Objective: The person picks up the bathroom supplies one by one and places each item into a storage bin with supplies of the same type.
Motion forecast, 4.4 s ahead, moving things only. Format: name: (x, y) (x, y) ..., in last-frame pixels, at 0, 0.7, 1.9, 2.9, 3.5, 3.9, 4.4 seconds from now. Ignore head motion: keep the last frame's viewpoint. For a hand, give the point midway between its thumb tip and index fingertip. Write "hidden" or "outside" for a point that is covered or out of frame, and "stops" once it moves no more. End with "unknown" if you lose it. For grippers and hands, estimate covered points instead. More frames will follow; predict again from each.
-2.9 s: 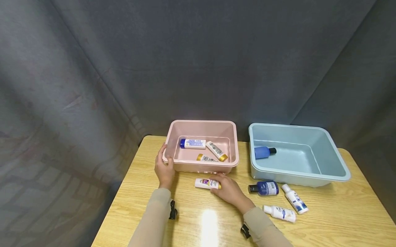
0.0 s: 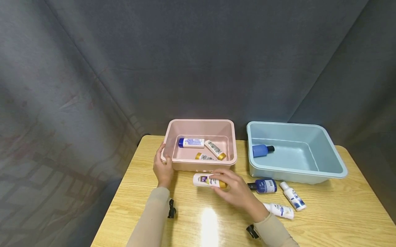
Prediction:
white bottle with gold cap and purple label: (209, 180) (207, 174) (202, 156) (195, 153) (194, 150) stops
right hand: (212, 184) (212, 178) (206, 159) (197, 154) (196, 150) stops

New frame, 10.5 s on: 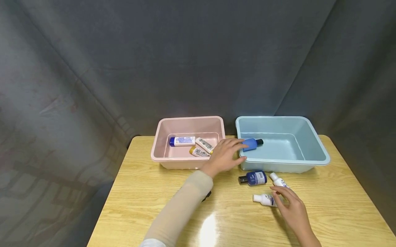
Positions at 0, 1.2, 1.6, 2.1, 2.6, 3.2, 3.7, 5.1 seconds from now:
white bottle with white cap and small blue logo: (268, 200) (269, 200) (270, 200) (271, 200) (271, 198) (274, 196) (280, 191) (290, 161)
right hand: (277, 194) (270, 200) (268, 201) (269, 201) (270, 198) (274, 196) (283, 192) (295, 165)

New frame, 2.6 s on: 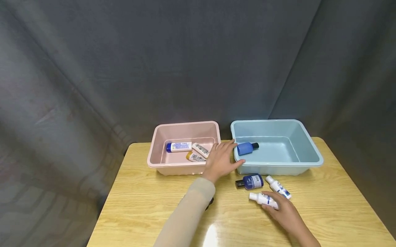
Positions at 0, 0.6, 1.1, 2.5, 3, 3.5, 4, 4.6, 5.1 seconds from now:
white bottle with white cap and small blue logo: (264, 200) (267, 197) (273, 192) (279, 162) (279, 156) (281, 153) (282, 149) (281, 149) (278, 154)
right hand: (266, 200) (270, 198) (278, 194) (287, 166) (285, 159) (287, 157) (289, 151) (288, 152) (283, 155)

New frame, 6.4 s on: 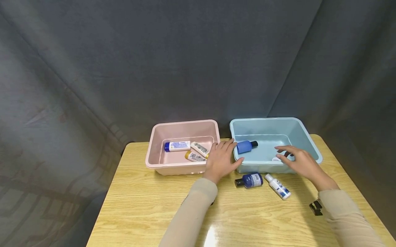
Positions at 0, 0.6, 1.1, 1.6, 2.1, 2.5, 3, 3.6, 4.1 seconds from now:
right hand: (281, 154) (289, 155) (294, 163) (300, 171) (305, 179) (304, 185) (295, 184) (292, 182) (283, 183)

